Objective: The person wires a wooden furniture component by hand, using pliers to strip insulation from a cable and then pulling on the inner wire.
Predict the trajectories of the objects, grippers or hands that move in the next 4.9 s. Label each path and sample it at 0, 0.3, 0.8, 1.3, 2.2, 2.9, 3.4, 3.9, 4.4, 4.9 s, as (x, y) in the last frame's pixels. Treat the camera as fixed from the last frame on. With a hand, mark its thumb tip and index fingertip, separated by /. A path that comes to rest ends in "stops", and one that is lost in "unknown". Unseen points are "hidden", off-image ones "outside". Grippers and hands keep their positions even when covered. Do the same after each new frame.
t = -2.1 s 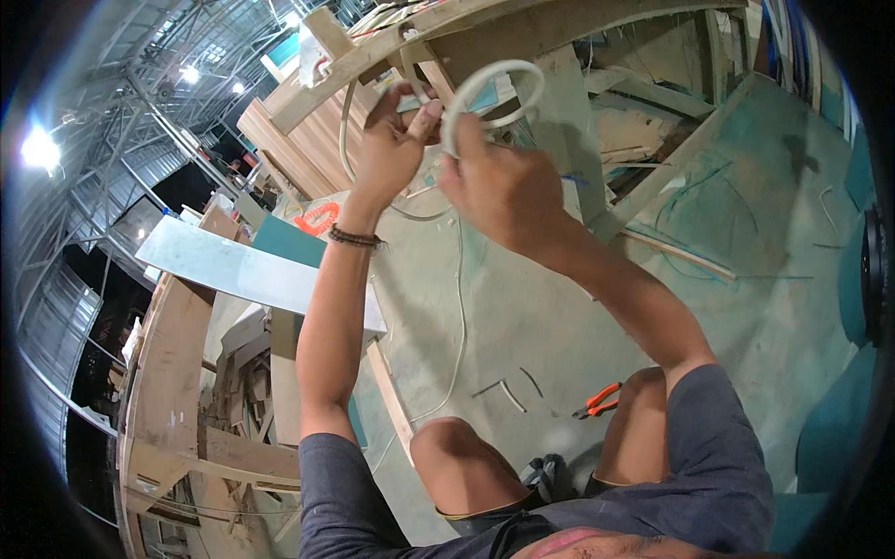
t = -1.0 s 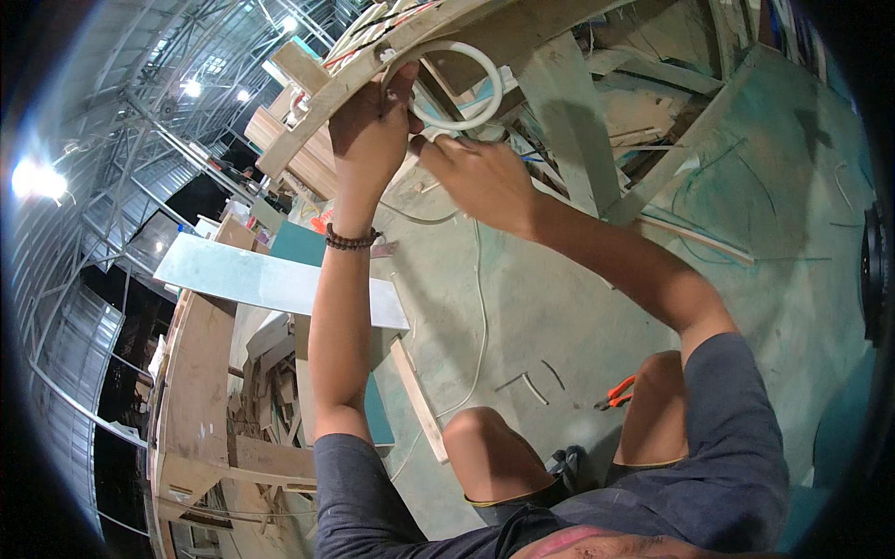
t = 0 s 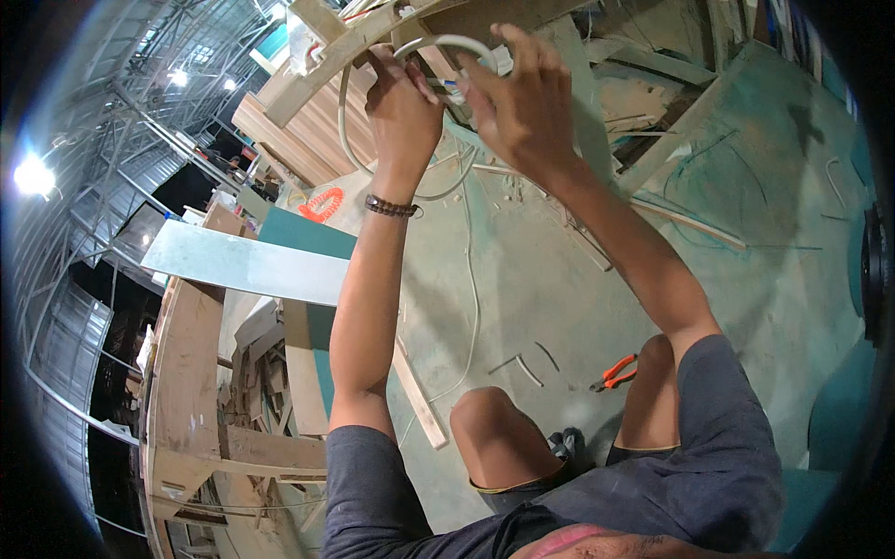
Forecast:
coiled white cable with blue wire end: (445, 67) (446, 61) (435, 61) (416, 74) (430, 75) (434, 81) (449, 101) (422, 89) (451, 104) (451, 104)
long white electrical cable: (345, 147) (345, 147) (345, 147) (345, 147) (345, 147) (345, 147) (345, 147) (345, 147) (396, 194) (412, 220)
left hand: (416, 72)/(395, 57) (419, 75)/(401, 56) (421, 87)/(409, 63) (417, 84)/(399, 67) (420, 90)/(431, 88) (403, 50)/(429, 73) (428, 35)/(450, 50) (427, 65)/(397, 62) (395, 178)/(423, 189) (398, 200)/(422, 201)
right hand: (461, 96)/(468, 68) (442, 87)/(456, 67) (436, 77)/(426, 85) (435, 110)/(432, 115) (452, 117)/(452, 141) (450, 157)/(467, 177) (459, 167)/(477, 172) (526, 181)/(544, 149) (529, 241)/(526, 210) (522, 288)/(534, 276)

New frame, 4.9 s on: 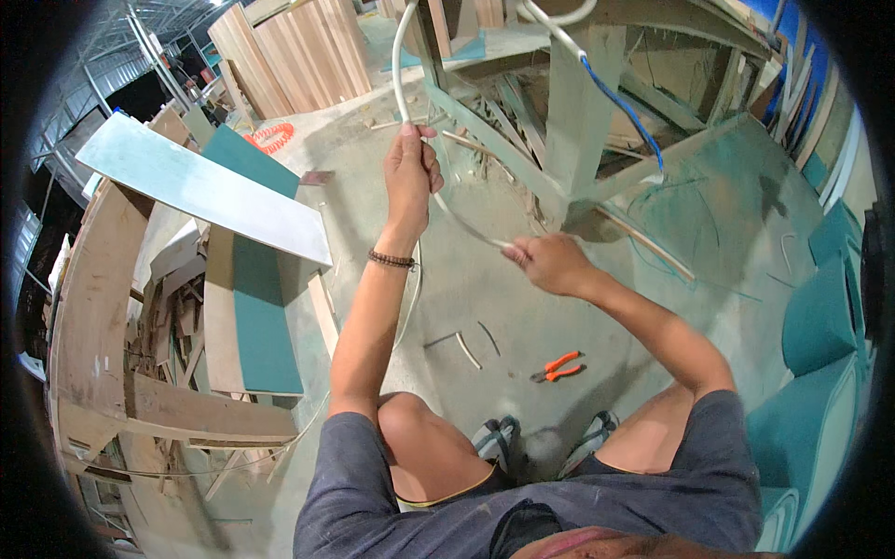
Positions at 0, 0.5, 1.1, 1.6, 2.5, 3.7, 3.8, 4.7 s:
long white electrical cable: (417, 151) (415, 234) (385, 281) (356, 283) (356, 294) (323, 274) (350, 274) (354, 289)
orange-handled pliers: (558, 369) (551, 370) (493, 301) (398, 321) (409, 337) (424, 321) (418, 321) (412, 346)
left hand: (409, 124)/(433, 134) (424, 272)/(451, 277) (398, 320)/(424, 314) (370, 331)/(373, 304) (364, 345)/(374, 324) (313, 342)/(312, 316) (338, 345)/(337, 331) (362, 352)/(371, 344)
right hand: (507, 257)/(518, 248) (564, 383)/(559, 356) (500, 307)/(508, 313) (421, 310)/(407, 288) (427, 322)/(398, 304) (425, 320)/(418, 301) (415, 327)/(405, 306) (417, 341)/(393, 319)

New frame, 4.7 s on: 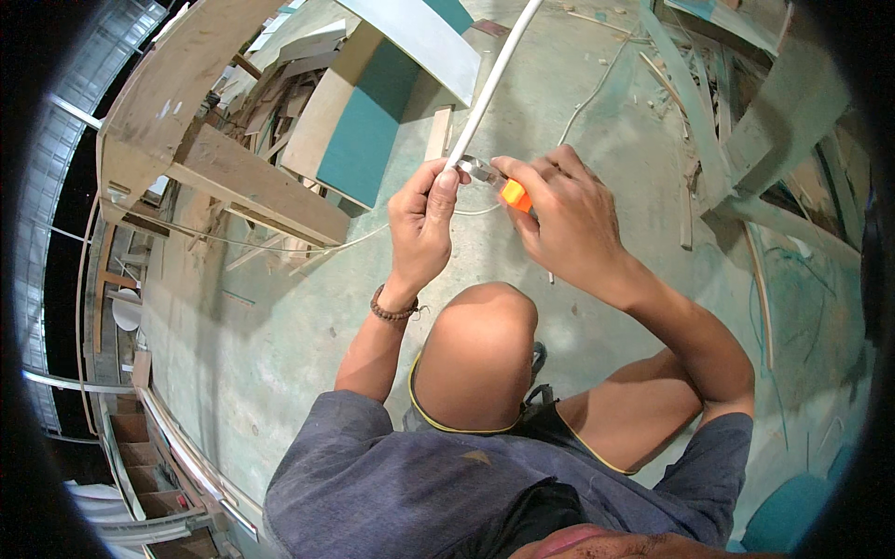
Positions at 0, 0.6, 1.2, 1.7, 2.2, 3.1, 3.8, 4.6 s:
long white electrical cable: (480, 109) (488, 108) (493, 113) (493, 129) (501, 127) (495, 125) (498, 124) (541, 134)
orange-handled pliers: (512, 191) (504, 207) (535, 163) (587, 172) (548, 181) (546, 176) (539, 182) (569, 193)
left hand: (449, 174)/(464, 175) (453, 177)/(467, 196) (454, 170)/(471, 206) (490, 177)/(509, 164) (496, 181)/(498, 160) (488, 178)/(494, 160) (493, 176)/(493, 157) (505, 193)/(530, 198)
right hand: (517, 202)/(505, 160) (481, 229)/(483, 207) (544, 162)/(537, 146) (580, 187)/(577, 156) (568, 190)/(547, 155) (558, 183)/(532, 142) (557, 184)/(536, 158) (579, 185)/(562, 175)

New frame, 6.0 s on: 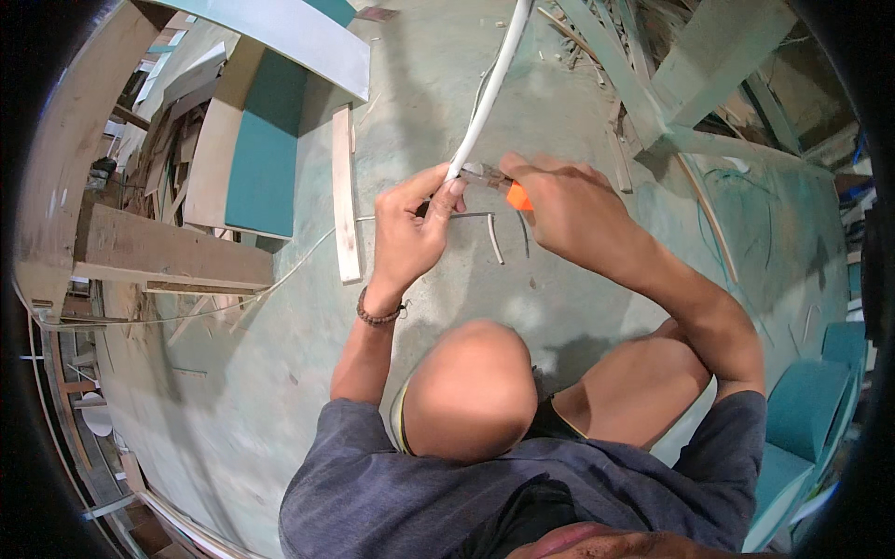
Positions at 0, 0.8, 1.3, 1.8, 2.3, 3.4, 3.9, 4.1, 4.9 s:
long white electrical cable: (480, 117) (505, 105) (541, 143) (520, 45) (490, 109) (510, 85) (623, 168) (632, 176) (629, 85)
orange-handled pliers: (515, 191) (577, 274) stops
short piece of white cable sheath: hidden hidden hidden hidden hidden hidden (451, 345) (443, 368) (278, 358)
left hand: (460, 182)/(464, 174) (438, 208)/(439, 200) (522, 305)/(508, 258) (348, 148)/(356, 121) (431, 193)/(425, 218) (458, 167)/(439, 191) (452, 381)/(454, 359) (433, 401)/(437, 379) (292, 335)/(290, 325)
right hand: (530, 196)/(515, 175) (549, 219)/(545, 198) (490, 19)/(519, 60) (454, 38)/(531, 53) (472, 70)/(502, 70) (470, 83)/(505, 74) (510, 335)/(542, 316) (528, 335)/(550, 334) (570, 211)/(596, 172)

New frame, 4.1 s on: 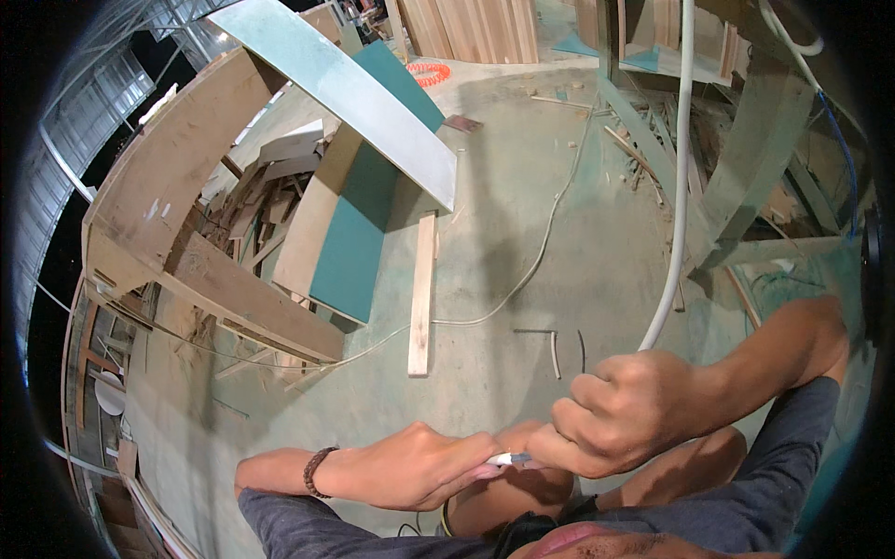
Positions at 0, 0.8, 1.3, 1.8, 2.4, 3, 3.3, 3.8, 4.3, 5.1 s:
long white electrical cable: (664, 305) (670, 223) (604, 230) (591, 235) (610, 244) (608, 252) (616, 265) (652, 281) (653, 274) (636, 267)
short piece of white cable sheath: (494, 460) (333, 424) (451, 393) stops
thin translucent grey wire wrapping: hidden (568, 366) (573, 323) (597, 291) (613, 298) (610, 307) (615, 315) (698, 302) (698, 305) hidden
left hand: (487, 475)/(493, 459) (356, 408)/(356, 399) (560, 352)/(572, 331) (607, 325)/(603, 317) (621, 331)/(618, 325) (619, 341)/(614, 333) (621, 345)/(621, 335) (608, 346)/(614, 342) (595, 343)/(604, 337) (606, 367)/(611, 360)
right hand: (573, 429)/(590, 427) (619, 333)/(641, 300) (597, 274)/(581, 252) (609, 358)/(609, 348) (620, 366)/(618, 359) (619, 371)/(627, 367) (630, 359)/(641, 360) (744, 308)/(730, 317) (728, 260)/(721, 277) (622, 336)/(614, 335)

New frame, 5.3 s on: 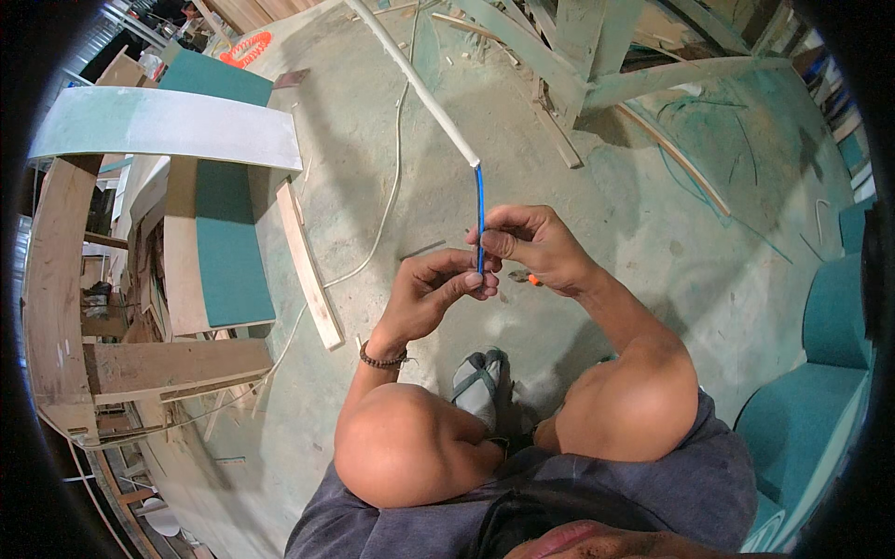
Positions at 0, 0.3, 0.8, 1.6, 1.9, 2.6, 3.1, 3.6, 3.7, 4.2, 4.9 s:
long white electrical cable: (464, 148) (466, 150) (452, 129) (446, 131) (447, 123) (454, 130) (444, 136) (432, 151) (434, 154) (438, 145) (404, 151)
left hand: (477, 279)/(489, 268) (483, 287)/(496, 273) (472, 254)/(473, 240) (472, 257)/(475, 250) (481, 253)/(480, 243) (459, 284)/(462, 265) (450, 309)/(455, 285) (433, 295)/(444, 266) (437, 285)/(447, 250) (445, 201)/(443, 175) (410, 195)/(427, 182)
right hand: (483, 238)/(471, 242) (496, 235)/(474, 245) (484, 264)/(488, 254) (491, 271)/(495, 260) (488, 260)/(503, 252) (525, 213)/(538, 207) (551, 146)/(539, 133) (458, 200)/(442, 195) (455, 199)/(442, 195) (462, 190)/(463, 180) (615, 115)/(605, 112)

